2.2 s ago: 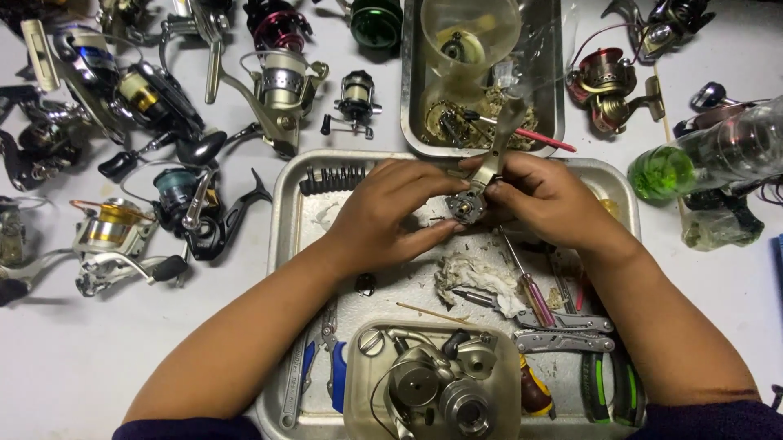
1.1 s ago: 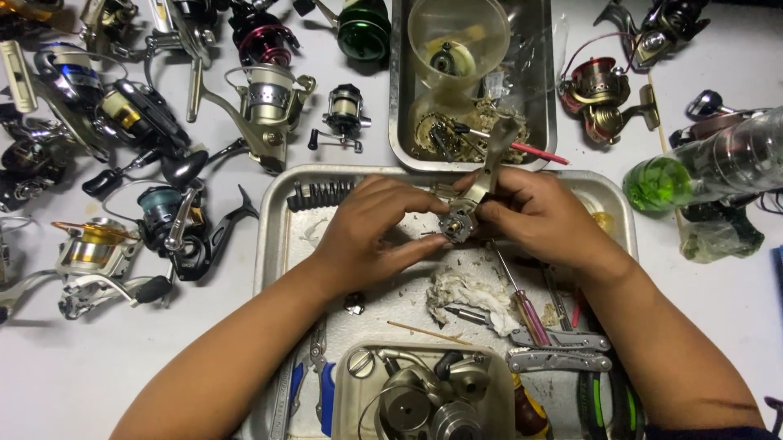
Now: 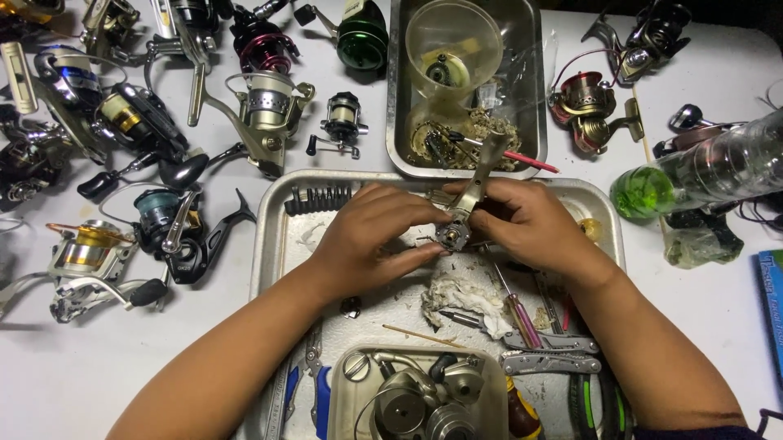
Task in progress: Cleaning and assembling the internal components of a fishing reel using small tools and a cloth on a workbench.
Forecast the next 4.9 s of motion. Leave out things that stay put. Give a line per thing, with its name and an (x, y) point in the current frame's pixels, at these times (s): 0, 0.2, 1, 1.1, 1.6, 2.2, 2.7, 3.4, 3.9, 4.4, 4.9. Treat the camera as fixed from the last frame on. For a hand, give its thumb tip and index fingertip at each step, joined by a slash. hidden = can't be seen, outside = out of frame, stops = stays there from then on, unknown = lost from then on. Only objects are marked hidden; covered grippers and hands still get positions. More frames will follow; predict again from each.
open reel body with silver foot: (458, 227) (454, 219) (464, 204) (466, 204) (466, 205) (465, 204) (464, 199) (458, 202) (455, 213) stops
left hand: (446, 246)/(451, 218) (442, 241)/(448, 208) (431, 221)/(437, 177) (431, 220)/(437, 176) (431, 224)/(436, 180) (432, 223)/(437, 179) (427, 220)/(432, 178) (422, 222)/(427, 182) (424, 221)/(439, 187) stops
right hand: (468, 213)/(452, 190) (469, 206)/(454, 184) (498, 190)/(473, 174) (498, 189)/(473, 174) (499, 199)/(473, 174) (498, 198)/(473, 175) (487, 195)/(460, 176) (489, 212)/(468, 176) (478, 217)/(464, 182) (504, 226)/(507, 208) (460, 241)/(460, 160)

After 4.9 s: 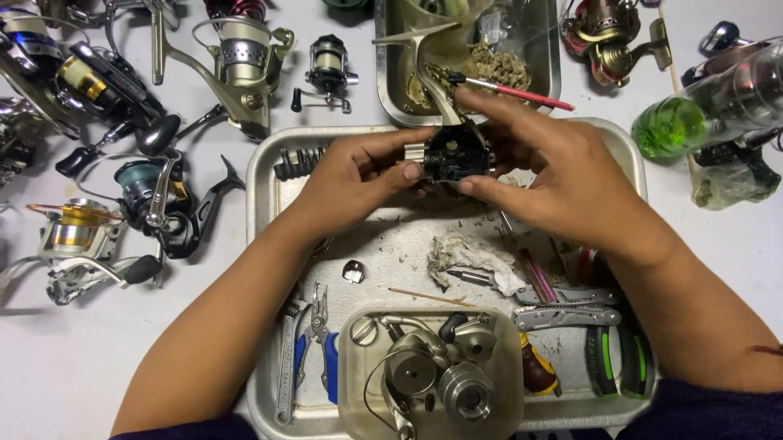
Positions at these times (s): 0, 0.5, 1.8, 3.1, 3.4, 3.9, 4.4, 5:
open reel body with silver foot: (453, 152) (454, 156) (447, 163) (314, 167) stops
clear plastic cup with small parts: (436, 10) (436, 10) (436, 10) (436, 10) outside outside outside (451, 231)
left hand: (420, 172)/(434, 132) (433, 194)/(437, 131) (390, 134)/(382, 63) (293, 4)/outside (354, 38)/outside (354, 54)/(363, 31) (339, 55)/(348, 31) (410, 194)/(419, 169)
right hand: (463, 192)/(459, 97) (464, 182)/(445, 125) (455, 188)/(438, 140) outside outside outside outside (490, 189)/(471, 162)

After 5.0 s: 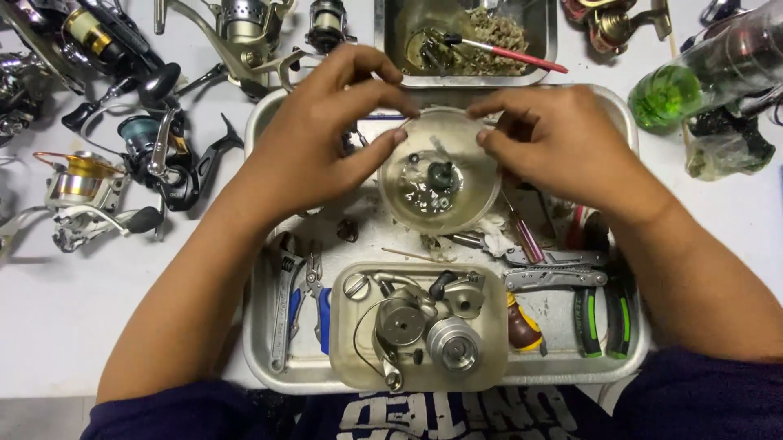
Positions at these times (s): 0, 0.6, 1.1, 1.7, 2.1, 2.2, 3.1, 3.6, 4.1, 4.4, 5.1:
clear plastic cup with small parts: (440, 170) (424, 172) (425, 173) (431, 178) stops
red-handled paintbrush: (505, 53) (505, 53) (505, 53) (505, 53) (505, 53) (505, 53) (500, 51) (521, 119) (480, 156) (492, 144) (484, 185)
left hand: (402, 137)/(411, 111) (393, 142)/(402, 118) (399, 162)/(396, 149) (415, 181)/(421, 188) (398, 186)/(402, 186) (397, 185)/(407, 184) (426, 171)/(442, 154) (422, 167)/(431, 150) (421, 176)/(432, 160) (418, 174)/(425, 157) (419, 174)/(427, 153)
right hand: (482, 141)/(465, 115) (461, 148)/(455, 117) (451, 141)/(457, 126) (551, 138)/(553, 124) (579, 130)/(583, 113) (578, 130)/(578, 113) (518, 56)/(527, 56) (549, 115)/(539, 107) (453, 168)/(445, 160) (475, 159)/(473, 147) (472, 195)/(475, 187)

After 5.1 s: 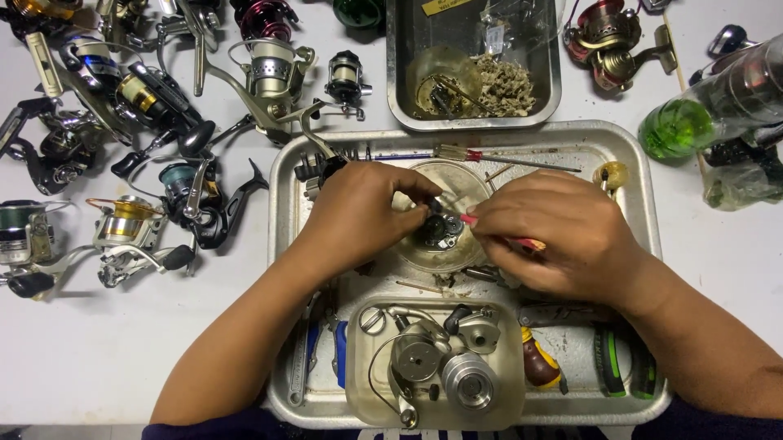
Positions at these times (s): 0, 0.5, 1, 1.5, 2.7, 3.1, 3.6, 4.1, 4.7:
red-handled paintbrush: (489, 227) (489, 223) (492, 229) (488, 219) (526, 213) (494, 219) (491, 218) (493, 221) (489, 228)
right hand: (478, 238)/(479, 231) (476, 239)/(479, 230) (475, 238)/(480, 232) (474, 223)/(473, 215) (511, 217)/(522, 207) (484, 225)/(488, 215) (480, 227)/(483, 221) (479, 228)/(485, 223) (473, 232)/(479, 223)

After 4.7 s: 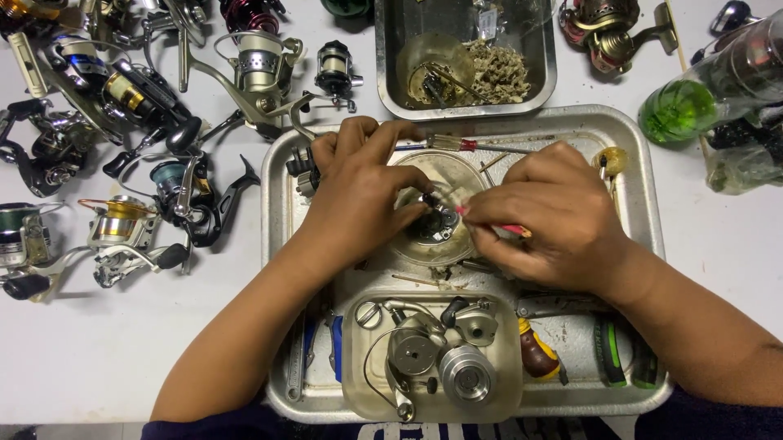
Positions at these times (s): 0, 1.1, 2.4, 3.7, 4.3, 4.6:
red-handled paintbrush: (481, 219) (480, 209) (502, 197) (499, 205) (496, 208) (510, 200)
left hand: (429, 211)/(428, 190) (426, 214)/(427, 195) (429, 207)/(441, 185) (429, 210)/(440, 151) (428, 209)/(440, 155) (426, 207)/(435, 151)
right hand: (464, 223)/(470, 214) (467, 218)/(469, 207) (486, 196)/(497, 196) (482, 206)/(486, 201) (479, 209)/(482, 205) (494, 204)/(497, 202)

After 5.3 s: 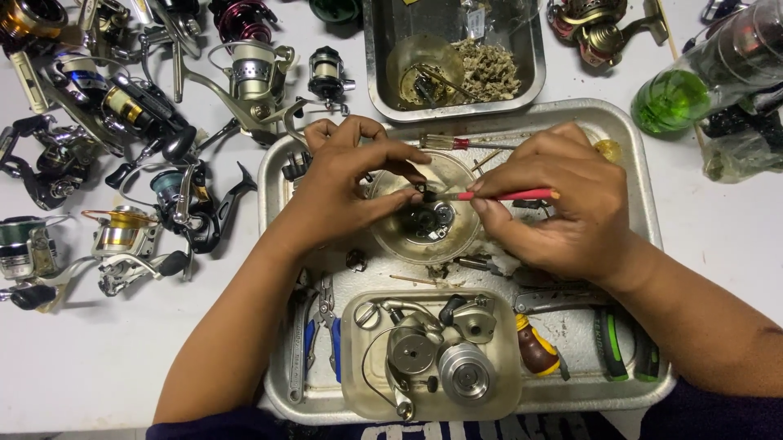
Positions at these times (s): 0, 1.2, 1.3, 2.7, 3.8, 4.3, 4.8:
red-handled paintbrush: (492, 196) (471, 190) (480, 188) (465, 207) (487, 196) (480, 197) (476, 180)
left hand: (415, 202)/(424, 164) (416, 216)/(414, 193) (417, 214)/(414, 194) (416, 202)/(415, 186) (415, 197)/(423, 174) (414, 187)/(420, 174) (413, 186)/(416, 178)
right hand: (476, 194)/(484, 190) (454, 203)/(454, 193) (466, 191)/(474, 188) (455, 213)/(449, 206) (470, 197)/(476, 186) (463, 204)/(467, 195) (461, 193)/(462, 171)

